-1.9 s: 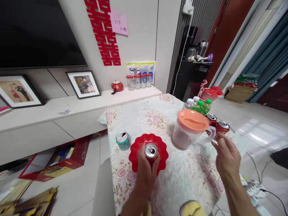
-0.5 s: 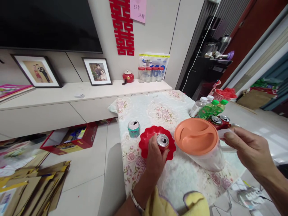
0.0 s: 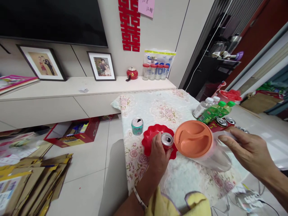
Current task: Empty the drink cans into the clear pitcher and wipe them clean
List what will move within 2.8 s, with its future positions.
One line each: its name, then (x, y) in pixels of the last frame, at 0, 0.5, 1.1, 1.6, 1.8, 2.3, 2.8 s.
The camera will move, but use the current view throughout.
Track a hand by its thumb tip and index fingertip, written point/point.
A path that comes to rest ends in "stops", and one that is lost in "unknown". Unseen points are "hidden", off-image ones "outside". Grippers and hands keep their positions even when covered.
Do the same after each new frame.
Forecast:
right hand: (219, 136)/(232, 147) (213, 137)/(222, 143) (209, 136)/(219, 140) (206, 134)/(214, 137) (206, 133)/(214, 137) (204, 133)/(212, 135) (202, 131)/(212, 135)

